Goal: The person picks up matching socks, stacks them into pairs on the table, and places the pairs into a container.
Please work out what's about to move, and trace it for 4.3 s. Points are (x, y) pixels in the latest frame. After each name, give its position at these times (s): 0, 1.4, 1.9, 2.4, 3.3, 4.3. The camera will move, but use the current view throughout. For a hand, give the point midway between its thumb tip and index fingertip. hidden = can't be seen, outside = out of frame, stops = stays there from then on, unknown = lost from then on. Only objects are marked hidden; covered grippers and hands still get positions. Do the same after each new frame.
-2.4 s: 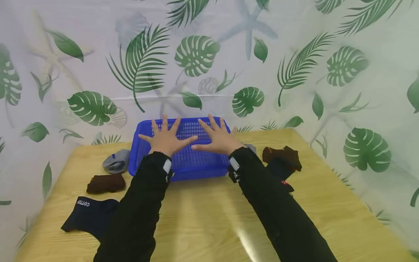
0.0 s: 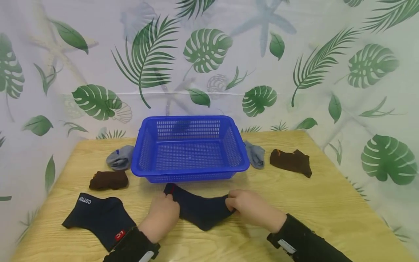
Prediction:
navy sock with red logo: (202, 210) (193, 198) (190, 202) stops
navy sock with white COTTON lettering: (101, 217) (101, 217) (101, 217) (104, 215) (195, 186) (205, 207)
right hand: (238, 203) (226, 189) (232, 202) (232, 203) (212, 186) (232, 196)

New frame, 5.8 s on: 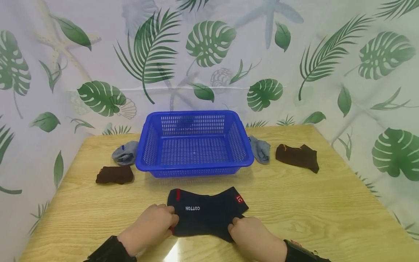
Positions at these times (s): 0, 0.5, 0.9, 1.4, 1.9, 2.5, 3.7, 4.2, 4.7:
navy sock with red logo: (219, 197) (219, 197) (219, 197) (219, 197) (209, 218) (209, 219) (205, 215) stops
navy sock with white COTTON lettering: (208, 215) (208, 187) (210, 203) (208, 206) (208, 206) (208, 207) (206, 207) stops
left hand: (180, 221) (185, 184) (188, 185) (186, 190) (200, 204) (202, 214) (179, 191) (190, 192) (206, 216)
right hand: (241, 226) (249, 186) (241, 180) (238, 185) (234, 201) (232, 209) (243, 194) (236, 191) (218, 211)

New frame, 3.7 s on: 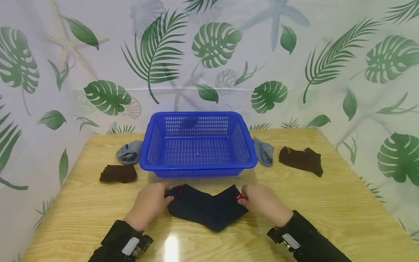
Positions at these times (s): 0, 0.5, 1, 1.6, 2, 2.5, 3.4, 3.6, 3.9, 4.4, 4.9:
navy sock with red logo: (208, 216) (209, 215) (208, 215) (208, 215) (208, 213) (208, 216) (203, 172) (199, 151) (197, 135) (194, 131) (199, 153)
navy sock with white COTTON lettering: (209, 208) (209, 208) (207, 207) (207, 207) (208, 207) (208, 210) (204, 166) (199, 147) (197, 130) (194, 127) (199, 150)
left hand: (182, 191) (193, 193) (208, 217) (201, 201) (186, 191) (185, 194) (178, 148) (176, 128) (175, 117) (176, 114) (184, 135)
right hand: (246, 196) (239, 192) (221, 212) (226, 204) (241, 193) (242, 193) (237, 151) (232, 136) (229, 123) (222, 126) (226, 140)

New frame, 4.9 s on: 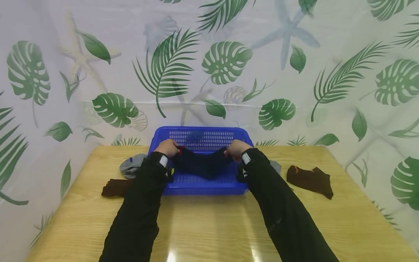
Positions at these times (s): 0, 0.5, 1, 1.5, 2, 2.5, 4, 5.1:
navy sock with red logo: (204, 167) (203, 173) (202, 174) (199, 174) hidden hidden hidden hidden
brown sock with white COTTON lettering: (116, 188) (116, 188) (116, 188) (121, 187) (124, 187) (153, 206) (192, 227) (204, 204)
left hand: (188, 147) (193, 157) (196, 160) (177, 148) (138, 176) (163, 197) (197, 211) (206, 178)
right hand: (232, 154) (226, 159) (219, 165) (221, 165) (230, 207) (228, 220) (207, 200) (215, 207)

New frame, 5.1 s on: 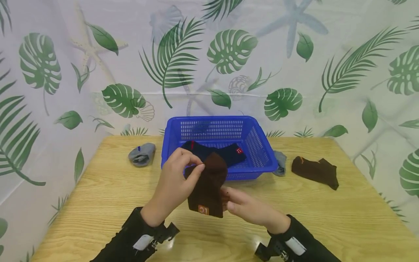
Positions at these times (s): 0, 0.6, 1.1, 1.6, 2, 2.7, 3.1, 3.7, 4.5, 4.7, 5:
brown sock with white COTTON lettering: (208, 186) (210, 190) (229, 205) (226, 204) (221, 207) (212, 211) stops
left hand: (210, 164) (198, 176) (198, 204) (204, 212) (196, 210) (183, 196) (183, 191) (215, 216) (203, 220) (198, 222) (200, 217)
right hand: (220, 192) (229, 186) (257, 194) (255, 217) (254, 213) (254, 202) (246, 189) (225, 213) (236, 211) (240, 212) (247, 201)

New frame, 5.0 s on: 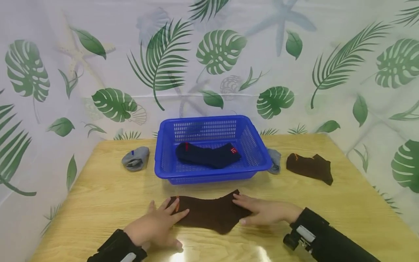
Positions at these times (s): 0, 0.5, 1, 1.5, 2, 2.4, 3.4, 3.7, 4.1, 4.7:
brown sock with orange logo: (310, 167) (304, 165) (298, 175) (287, 169) (201, 223) (211, 217) (210, 204) (211, 209) stops
left hand: (195, 219) (180, 207) (179, 212) (181, 211) (186, 207) (196, 200) (191, 188) (190, 191) (187, 196) (210, 214)
right hand: (242, 201) (309, 166) (305, 172) (288, 158) (213, 208) (236, 197) (244, 183) (246, 192) (245, 198) (231, 209)

